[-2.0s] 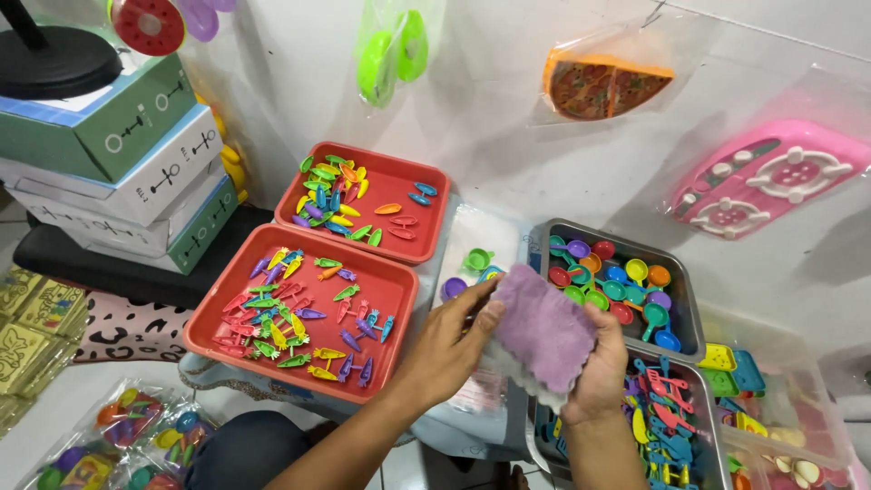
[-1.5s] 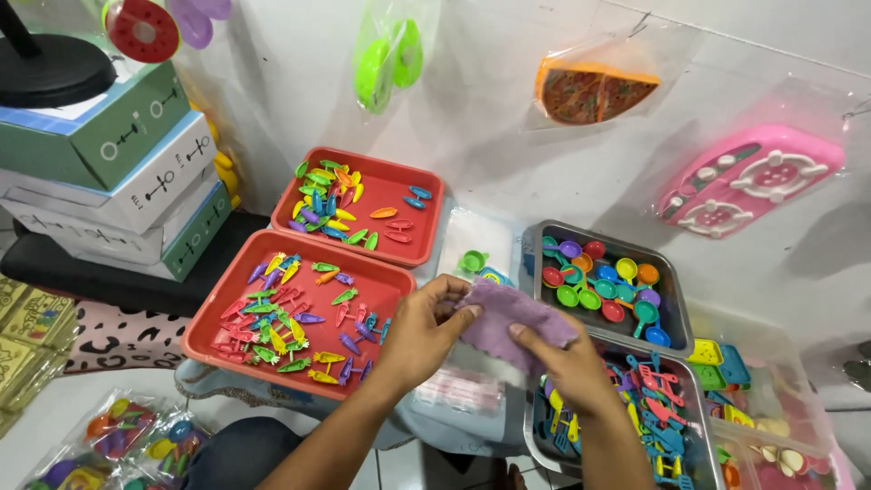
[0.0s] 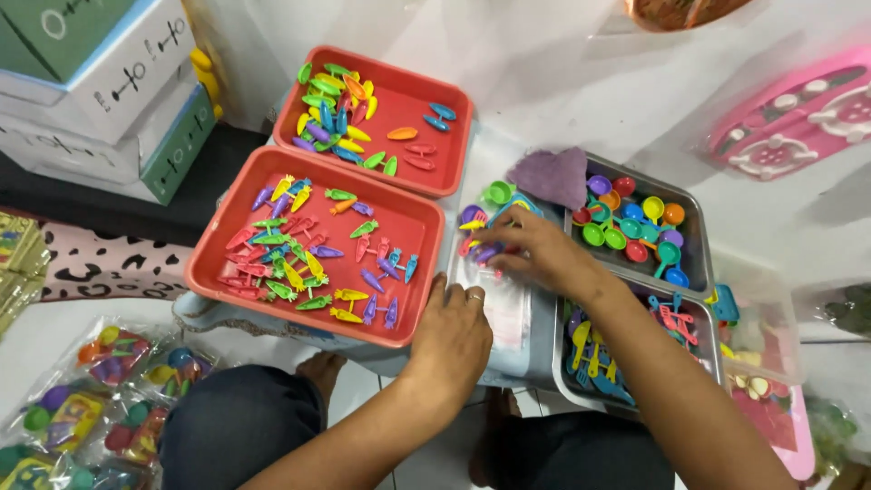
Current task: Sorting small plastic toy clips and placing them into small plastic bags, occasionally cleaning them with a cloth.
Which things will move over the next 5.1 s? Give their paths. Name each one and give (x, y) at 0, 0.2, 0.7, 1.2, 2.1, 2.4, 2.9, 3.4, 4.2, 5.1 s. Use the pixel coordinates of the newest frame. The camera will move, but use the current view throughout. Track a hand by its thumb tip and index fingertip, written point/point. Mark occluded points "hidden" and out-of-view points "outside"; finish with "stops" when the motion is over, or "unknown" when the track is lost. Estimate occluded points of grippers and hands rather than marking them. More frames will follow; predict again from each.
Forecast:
blue toy stove: (519, 208) (519, 208) (519, 208) (519, 208) (519, 208) (519, 208) (519, 208) (519, 208) (506, 238) (501, 228)
clear plastic bag: hidden hidden (488, 320) (488, 301) (479, 270) (443, 304) (487, 226) (506, 289) (435, 246) (427, 245)
red toy cutlery set: (487, 246) (483, 249) (505, 242) stops
left hand: (472, 328)/(463, 317) (474, 330)/(476, 316) (457, 275)/(471, 263) (464, 281)/(479, 260) (452, 245)/(460, 234) (405, 237)/(408, 257) (465, 234)/(490, 200) (515, 281)/(522, 264) (441, 211)/(449, 211) (437, 207)/(450, 201)
right hand: (493, 267)/(476, 241) (494, 265)/(480, 235) (500, 306)/(501, 299) (511, 292)/(505, 283) (504, 263)/(496, 237) (538, 271)/(467, 266) (493, 289)/(499, 290) (517, 295)/(548, 240) (505, 290)/(516, 212) (476, 272)/(522, 198)

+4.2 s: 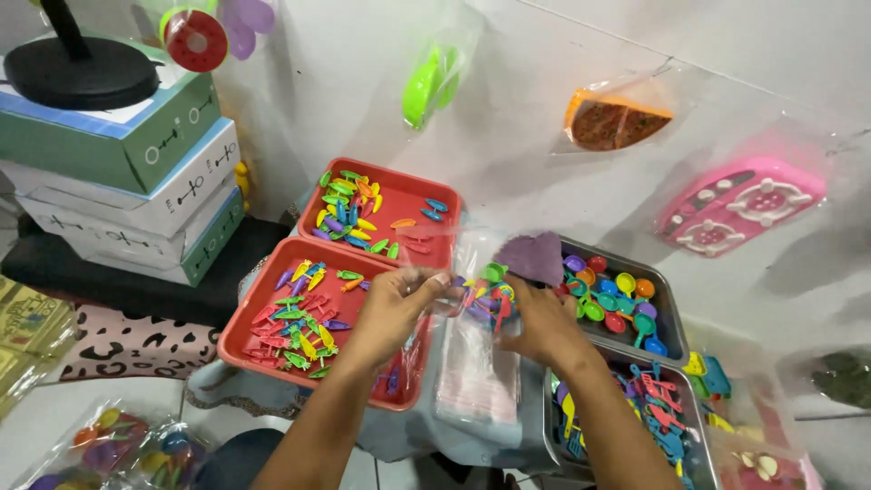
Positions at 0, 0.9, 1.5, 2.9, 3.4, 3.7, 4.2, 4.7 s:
blue toy stove: (498, 302) (492, 293) (509, 294) (585, 314) (569, 307) (564, 307) (537, 318) (544, 319)
clear plastic bag: (438, 306) (431, 306) (428, 299) (494, 345) (501, 365) (505, 374) stops
left hand: (443, 277)/(449, 277) (440, 274)/(450, 269) (432, 269)/(440, 256) (499, 330)/(502, 332) (515, 352)/(521, 352) (516, 367)/(524, 363) (509, 359)/(516, 355) (517, 352)/(524, 349)
right hand: (499, 347)/(504, 280) (473, 331)/(509, 268) (513, 330)/(515, 242) (595, 339)/(604, 300) (575, 335)/(591, 310) (570, 335)/(585, 309) (558, 336)/(560, 296) (564, 336)/(565, 296)

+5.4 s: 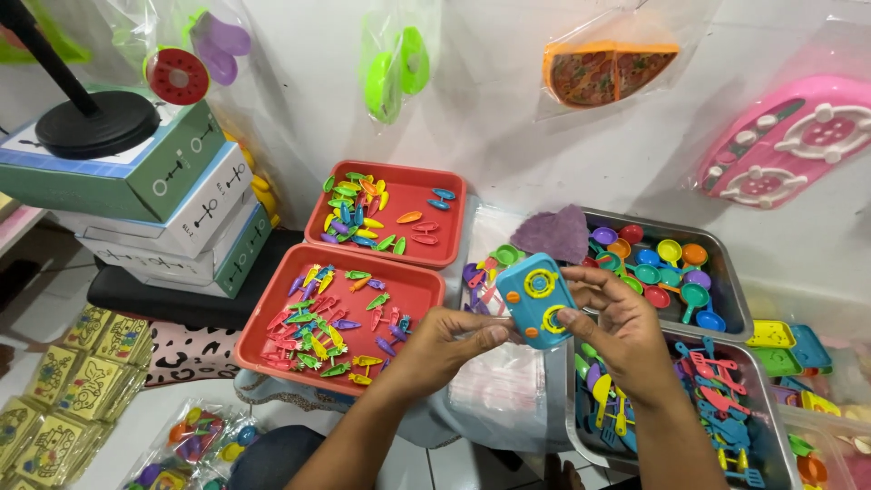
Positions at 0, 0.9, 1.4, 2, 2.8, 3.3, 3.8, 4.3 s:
blue toy stove: (539, 301) (535, 300) (533, 304) (518, 307) (404, 247) (442, 248) (506, 295) (529, 321)
clear plastic bag: (506, 365) (502, 367) (501, 364) (501, 368) (469, 348) (467, 348) (493, 362) (504, 362)
left hand: (503, 336)/(516, 331) (503, 332)/(516, 325) (494, 315)/(514, 322) (501, 328)/(508, 319) (397, 259)/(412, 262) (427, 268)/(439, 270) (489, 324)/(493, 312) (505, 350)/(513, 343)
right hand: (561, 321)/(561, 273) (550, 312)/(553, 273) (549, 314)/(550, 281) (546, 321)/(566, 256) (524, 330)/(506, 298) (506, 356)/(498, 334) (539, 333)/(533, 285) (524, 347)/(532, 298)

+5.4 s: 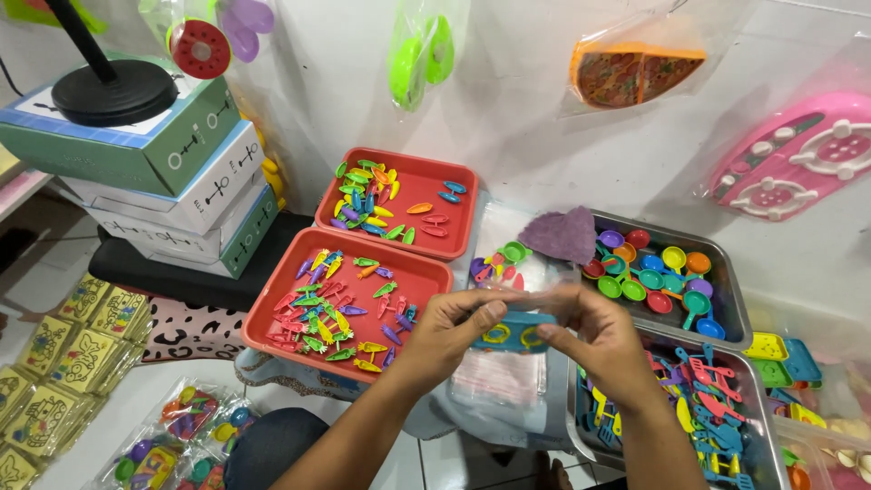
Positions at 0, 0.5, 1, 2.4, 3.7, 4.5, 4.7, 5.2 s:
blue toy stove: (514, 333) (502, 353) (524, 357) (479, 391) (467, 388) (469, 388) (465, 389) (476, 398)
clear plastic bag: (512, 324) (521, 318) (544, 298) (486, 327) (469, 321) (470, 324) (467, 325) (480, 338)
red toy cutlery set: (508, 278) (508, 278) (508, 278) (502, 280) (499, 280) (510, 261) (534, 236) (503, 290)
left hand: (502, 311)/(521, 303) (495, 316)/(513, 299) (519, 339)/(530, 323) (467, 275)/(479, 262) (461, 269)/(470, 261) (460, 274)/(472, 263) (461, 272)/(471, 262) (495, 302)/(502, 294)
right hand: (542, 336)/(538, 303) (533, 352)/(527, 343) (567, 322)/(569, 312) (522, 296)/(521, 292) (520, 265)/(516, 269) (523, 256)/(518, 253) (554, 239)/(551, 238) (510, 294)/(510, 286)

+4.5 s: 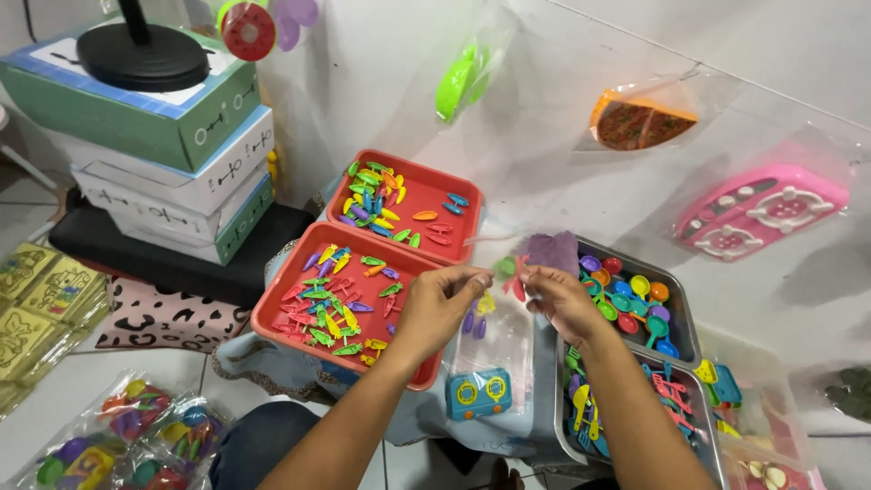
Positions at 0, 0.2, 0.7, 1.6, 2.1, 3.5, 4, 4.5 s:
blue toy stove: (479, 393) (476, 393) (487, 402) (497, 421) (504, 423) (498, 421) stops
clear plastic bag: (485, 333) (483, 333) (494, 346) (512, 376) stops
red toy cutlery set: (520, 280) (556, 259) (531, 304) (616, 316) (618, 322) (595, 324) (581, 326) (572, 338)
left hand: (481, 286)/(491, 277) (483, 284)/(491, 276) (512, 315)/(516, 308) (541, 348)/(542, 347) (549, 362)/(550, 353) (545, 355)/(546, 337) (545, 354)/(546, 341) (542, 341)/(551, 334)
right hand: (524, 277)/(519, 274) (562, 265)/(560, 264) (523, 310)/(524, 302) (621, 327)/(637, 316) (619, 332)/(635, 320) (596, 332)/(614, 312) (579, 336)/(593, 310) (558, 353)/(569, 306)

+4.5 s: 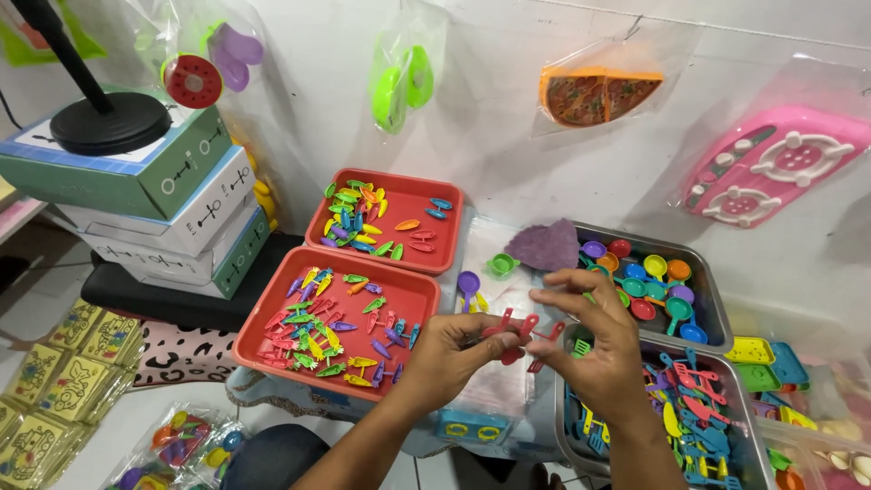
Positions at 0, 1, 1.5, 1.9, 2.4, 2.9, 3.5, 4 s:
blue toy stove: (472, 427) (508, 381) (505, 373) (498, 382) (502, 375) (506, 387) (510, 374) (505, 371)
clear plastic bag: (487, 381) (535, 321) (550, 313) (534, 302) (542, 298) (540, 300) (552, 303) (560, 303)
red toy cutlery set: (524, 338) (538, 326) (536, 325) (521, 332) (532, 321) (526, 341) (532, 329) (530, 331)
left hand: (511, 340)/(522, 331) (518, 366)/(525, 361) (518, 386)/(521, 357) (509, 373)/(509, 370) (517, 385)/(519, 359) (508, 393)/(513, 374) (511, 395)/(515, 362) (507, 391)/(502, 354)
right hand: (521, 353)/(531, 301) (564, 329)/(569, 303) (558, 321)/(556, 307) (565, 320)/(562, 275) (545, 328)/(542, 306) (510, 370)/(514, 339) (518, 342)/(522, 324) (534, 331)/(536, 314)

